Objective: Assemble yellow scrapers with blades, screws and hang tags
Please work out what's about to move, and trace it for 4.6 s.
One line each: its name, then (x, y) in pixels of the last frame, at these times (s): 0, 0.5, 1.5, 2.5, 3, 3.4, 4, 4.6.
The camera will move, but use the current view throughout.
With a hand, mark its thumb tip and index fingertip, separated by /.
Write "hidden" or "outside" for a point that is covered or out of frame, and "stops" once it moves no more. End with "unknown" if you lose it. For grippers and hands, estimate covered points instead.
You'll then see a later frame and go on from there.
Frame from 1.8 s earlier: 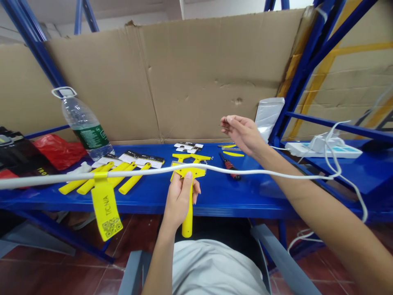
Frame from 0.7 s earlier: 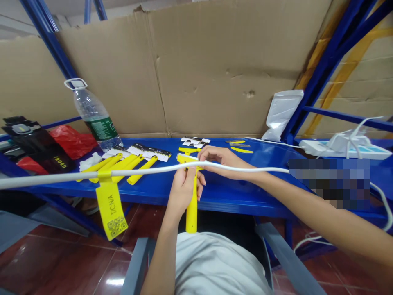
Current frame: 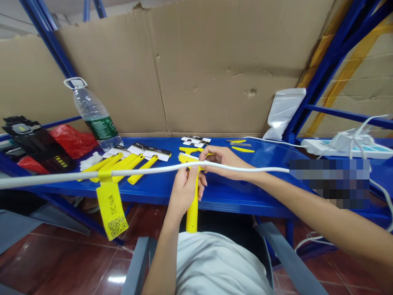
left hand: (201, 161)/(201, 173) (202, 162)/(201, 176) (197, 163)/(195, 171) (198, 163)/(196, 173) (207, 164)/(204, 179) (209, 165)/(208, 164) (210, 165)/(206, 181) (205, 166)/(202, 176)
right hand: (199, 169)/(203, 163) (200, 172)/(203, 161) (220, 154)/(221, 154) (222, 128)/(224, 131) (202, 155)/(203, 154) (196, 163)/(196, 163) (196, 164)/(200, 158) (221, 150)/(221, 147)

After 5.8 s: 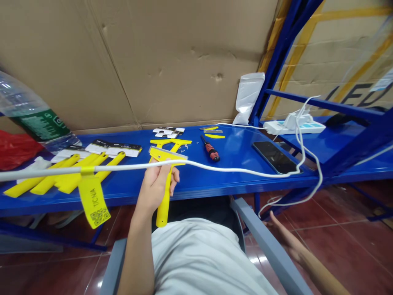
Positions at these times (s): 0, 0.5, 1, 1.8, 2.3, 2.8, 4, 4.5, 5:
yellow scraper with blade: (165, 180) (165, 180) (220, 151) (260, 141) (260, 144) (252, 132) (183, 126) (188, 126) (187, 129)
white cable with yellow tag: (246, 170) (248, 169) (251, 169) (257, 171) (252, 171) hidden (245, 151) stops
left hand: (176, 159)/(176, 174) (177, 159)/(177, 177) (222, 128)/(235, 132) (269, 125)/(269, 129) (265, 131)/(265, 131) (262, 117)/(277, 120) (190, 129)/(192, 118) (187, 130)/(195, 129) (186, 131)/(193, 127)

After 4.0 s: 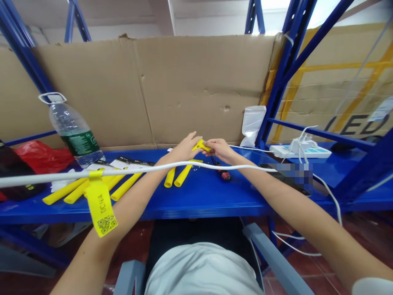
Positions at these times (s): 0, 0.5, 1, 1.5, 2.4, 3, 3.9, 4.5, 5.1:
yellow scraper with blade: (196, 147) (201, 148) (200, 150) (183, 140) (188, 142) (189, 146) (191, 148) stops
left hand: (202, 150)/(204, 141) (200, 151)/(207, 150) (199, 151)/(205, 149) (192, 128)/(185, 123) (196, 134)/(191, 128) (200, 136)/(193, 132) (201, 139)/(196, 134) stops
right hand: (199, 143)/(203, 147) (203, 143)/(204, 146) (206, 141)/(204, 147) (207, 162)/(208, 161) (206, 165)/(207, 163) (206, 166)/(207, 161) unknown

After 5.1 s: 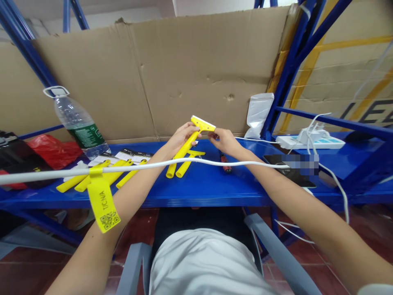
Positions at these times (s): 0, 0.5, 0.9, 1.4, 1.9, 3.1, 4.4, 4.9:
small metal screw: hidden (213, 122) (211, 125) (210, 126) (209, 127) (208, 129) (205, 119) (208, 121)
left hand: (201, 129)/(197, 126) (201, 128)/(193, 126) (202, 129)/(194, 124) (203, 131)/(198, 125) (204, 131)/(199, 126) (205, 132)/(201, 127) (198, 123)/(192, 120) (200, 126)/(194, 121)
right hand: (211, 139)/(208, 140) (216, 124)/(214, 124) (213, 126)/(212, 128) (210, 129)/(210, 130) (207, 130)/(211, 129) (207, 130)/(213, 127) (205, 156)/(202, 155) (204, 155)/(203, 155)

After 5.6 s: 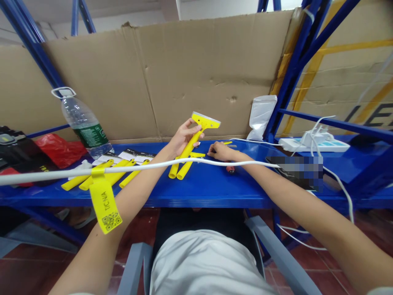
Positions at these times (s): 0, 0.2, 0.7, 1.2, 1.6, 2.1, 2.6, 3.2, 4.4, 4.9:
yellow scraper with blade: (195, 138) (195, 139) (194, 138) (194, 139) (196, 141) (198, 144) stops
small metal screw: hidden hidden (216, 130) (220, 123) (217, 124) (210, 128) (207, 133) (207, 134) hidden hidden
left hand: (204, 128)/(198, 123) (204, 128)/(198, 123) (204, 127)/(197, 124) (203, 129)/(196, 125) (206, 133)/(200, 130) (208, 137)/(203, 133) (210, 140)/(205, 135) (211, 141)/(206, 137) (212, 140)/(208, 136) (211, 138)/(206, 133)
right hand: (206, 155)/(206, 151) (206, 154)/(207, 150) (216, 131)/(214, 132) (221, 123)/(219, 122) (219, 125)/(218, 125) (212, 130)/(210, 129) (208, 134)/(208, 135) (207, 136)/(207, 135) (206, 136)/(213, 132) (210, 130)/(211, 132)

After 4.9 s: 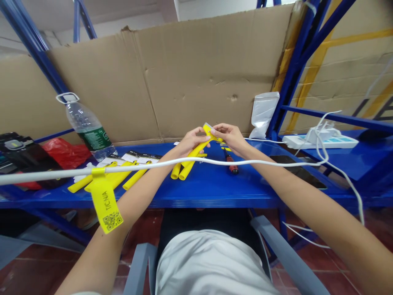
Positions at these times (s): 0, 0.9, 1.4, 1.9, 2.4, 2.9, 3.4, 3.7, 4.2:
yellow scraper with blade: (201, 145) (191, 133) (192, 133) (190, 134) (187, 138) (186, 137) (184, 136) (184, 136) (191, 139)
red and black screwdriver: (232, 165) (232, 165) (233, 164) (226, 132) (221, 123) (220, 123) (221, 123) (220, 123) (252, 87)
left hand: (213, 138)/(207, 133) (197, 123)/(192, 117) (198, 123)/(193, 117) (197, 122)/(190, 119) (195, 125)/(187, 123) (193, 124)/(185, 123) (192, 122)/(183, 122) (192, 123)/(183, 122) (199, 120)/(188, 121)
right hand: (211, 130)/(212, 132) (217, 162)/(228, 159) (215, 158)/(228, 160) (215, 132)/(222, 134) (220, 128)/(221, 122) (217, 126)/(222, 122) (216, 125)/(223, 123) (216, 125)/(224, 122) (237, 95)/(268, 68)

